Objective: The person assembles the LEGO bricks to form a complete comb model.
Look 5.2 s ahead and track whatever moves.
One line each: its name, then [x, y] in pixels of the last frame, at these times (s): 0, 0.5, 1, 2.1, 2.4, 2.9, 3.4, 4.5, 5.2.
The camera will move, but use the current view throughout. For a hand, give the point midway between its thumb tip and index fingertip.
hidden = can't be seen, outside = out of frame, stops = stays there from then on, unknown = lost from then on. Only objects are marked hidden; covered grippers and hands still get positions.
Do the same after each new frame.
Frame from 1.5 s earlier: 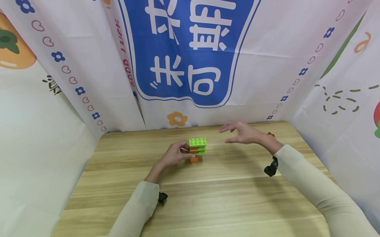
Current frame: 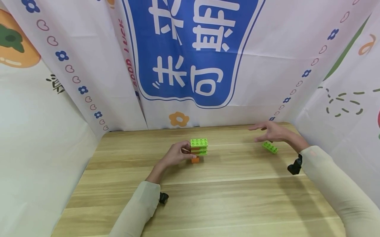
small orange square LEGO brick: [272, 137] [272, 137] [272, 137] [271, 138] [270, 139] [269, 140] [267, 140] [261, 137] [250, 137]
right hand: [245, 135] [256, 135] [262, 136] [264, 138] [264, 139] [263, 140] [263, 141] [255, 137] [245, 137]

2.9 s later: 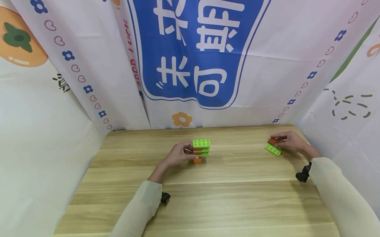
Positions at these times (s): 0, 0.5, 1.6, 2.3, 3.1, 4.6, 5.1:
small orange square LEGO brick: [273, 142] [271, 142] [264, 139] [253, 138] [242, 138] [220, 136] [211, 137]
right hand: [267, 142] [267, 142] [259, 138] [248, 138] [237, 139] [214, 137] [206, 138]

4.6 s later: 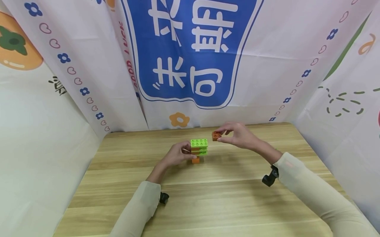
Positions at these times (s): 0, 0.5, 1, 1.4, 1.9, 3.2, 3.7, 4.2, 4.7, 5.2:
small orange square LEGO brick: [217, 136] [208, 136] [201, 138] [198, 138] [195, 140] stops
right hand: [211, 137] [203, 137] [195, 138] [192, 139] [189, 141] [188, 141] [188, 141] [188, 141] [189, 141] [198, 140]

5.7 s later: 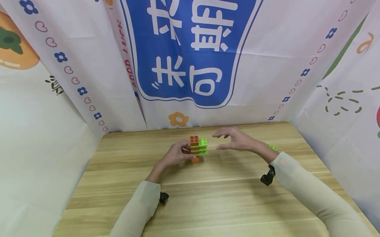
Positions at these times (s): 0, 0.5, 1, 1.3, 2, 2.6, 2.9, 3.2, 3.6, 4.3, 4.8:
lime green 2x4 LEGO plate: [272, 147] [272, 147] [272, 147] [272, 147] [272, 147] [272, 147] [267, 148] [268, 147] [269, 148] [267, 150] [264, 148]
right hand: [209, 143] [220, 146] [234, 146] [242, 146] [254, 146] [258, 148] [260, 149] [260, 149] [261, 150] [260, 150] [257, 148]

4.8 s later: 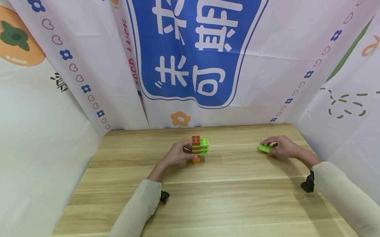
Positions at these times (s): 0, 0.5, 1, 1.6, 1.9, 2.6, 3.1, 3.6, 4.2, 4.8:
lime green 2x4 LEGO plate: [267, 149] [263, 147] [257, 145] [249, 142] [246, 140] [239, 137] [232, 135] [226, 134] [216, 134] [207, 136]
right hand: [259, 149] [255, 147] [250, 146] [241, 143] [237, 142] [230, 138] [223, 136] [216, 136] [207, 136] [197, 138]

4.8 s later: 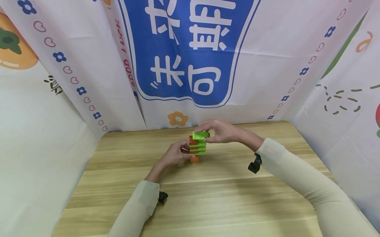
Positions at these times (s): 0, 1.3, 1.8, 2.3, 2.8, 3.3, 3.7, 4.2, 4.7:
orange and green LEGO comb assembly: [196, 151] [196, 150] [196, 150] [196, 150] [196, 150] [195, 147] [195, 146] stops
small orange square LEGO brick: [192, 142] [193, 143] [193, 144] [193, 143] [193, 143] [193, 139] [193, 134] [193, 130] [193, 129]
lime green 2x4 LEGO plate: [201, 136] [197, 136] [197, 137] [197, 137] [197, 137] [197, 134] [197, 129] [197, 125] [197, 125]
left hand: [188, 153] [188, 153] [188, 153] [188, 153] [189, 153] [189, 150] [189, 146] [189, 142] [188, 141]

